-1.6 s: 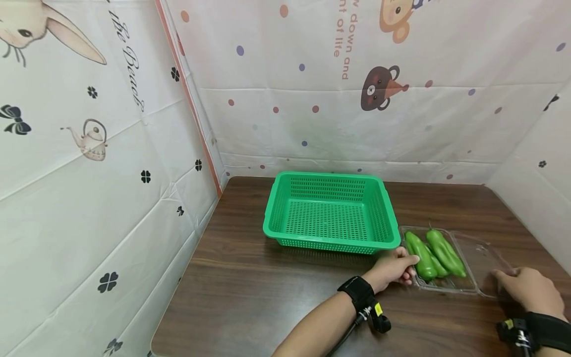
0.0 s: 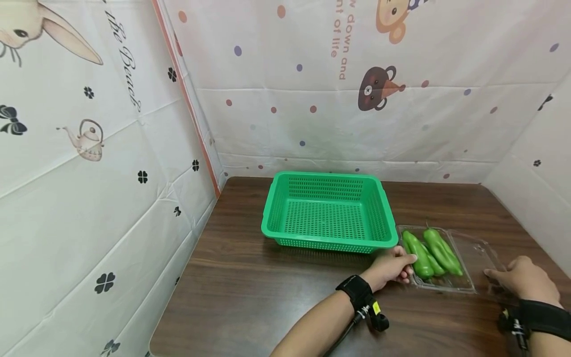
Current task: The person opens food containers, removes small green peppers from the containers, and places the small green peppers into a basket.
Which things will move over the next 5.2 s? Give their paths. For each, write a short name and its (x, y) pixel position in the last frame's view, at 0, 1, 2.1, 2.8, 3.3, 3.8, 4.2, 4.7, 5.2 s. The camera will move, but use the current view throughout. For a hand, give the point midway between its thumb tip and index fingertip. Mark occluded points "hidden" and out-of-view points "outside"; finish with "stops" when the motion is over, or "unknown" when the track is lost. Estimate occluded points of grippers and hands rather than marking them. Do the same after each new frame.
left hand: (417, 263) (417, 263) (417, 262) (417, 263) (417, 262) (418, 276) (373, 262) (301, 245) (300, 241)
right hand: (506, 281) (505, 281) (462, 244) (444, 248) (441, 251) stops

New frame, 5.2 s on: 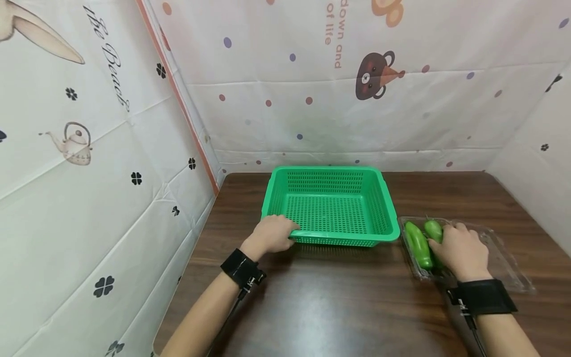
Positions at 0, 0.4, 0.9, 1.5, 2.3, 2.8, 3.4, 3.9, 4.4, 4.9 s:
small green pepper: (443, 239) (442, 240) (443, 240) (443, 239) (444, 237) (446, 236) (445, 235) (443, 232) (442, 228) (439, 223)
right hand: (443, 241) (443, 241) (444, 243) (443, 243) (445, 237) (445, 236) (448, 238) (446, 236) (443, 227) (441, 223)

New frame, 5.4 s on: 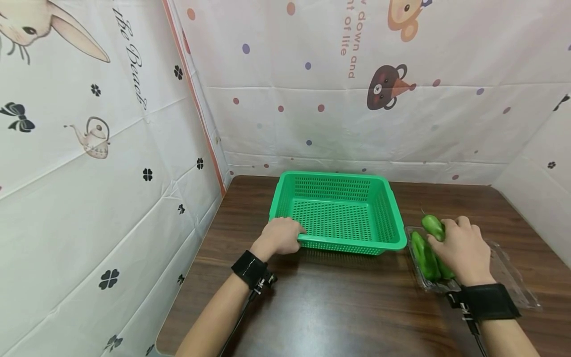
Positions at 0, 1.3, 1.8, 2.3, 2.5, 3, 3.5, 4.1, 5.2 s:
small green pepper: (443, 234) (437, 225) (429, 220) (420, 216) (418, 215) (414, 214) (406, 211) (395, 210) (382, 207)
right hand: (443, 233) (437, 222) (430, 217) (421, 214) (417, 212) (412, 211) (405, 209) (392, 209) (378, 207)

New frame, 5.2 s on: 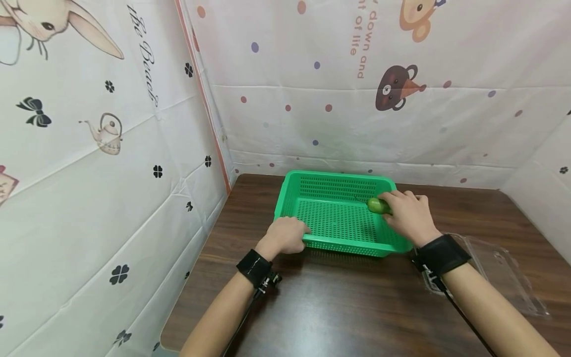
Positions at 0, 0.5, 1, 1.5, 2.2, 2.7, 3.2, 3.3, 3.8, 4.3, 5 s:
small green pepper: (389, 209) (381, 207) (375, 211) (374, 211) (366, 210) (366, 209) (364, 210) stops
right hand: (385, 208) (376, 210) (369, 213) (368, 215) (362, 214) (361, 211) (358, 210) stops

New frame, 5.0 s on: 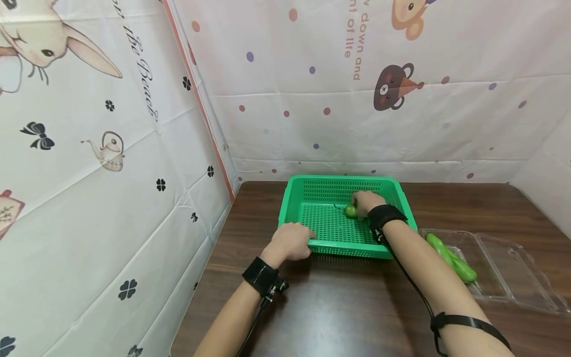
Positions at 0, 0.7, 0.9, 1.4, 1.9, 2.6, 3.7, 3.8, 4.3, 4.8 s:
right hand: (358, 212) (359, 210) (359, 209) (359, 208) (361, 206) (365, 204) (394, 207) (396, 208) (404, 213) (421, 225)

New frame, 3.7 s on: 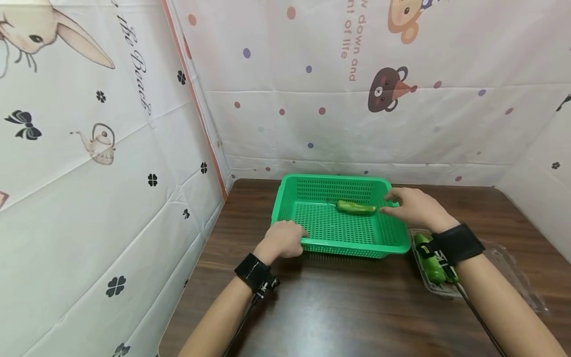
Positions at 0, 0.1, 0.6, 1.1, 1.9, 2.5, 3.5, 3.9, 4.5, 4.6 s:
right hand: (386, 208) (388, 208) (396, 213) (412, 225) (425, 238) (427, 244) (430, 252) stops

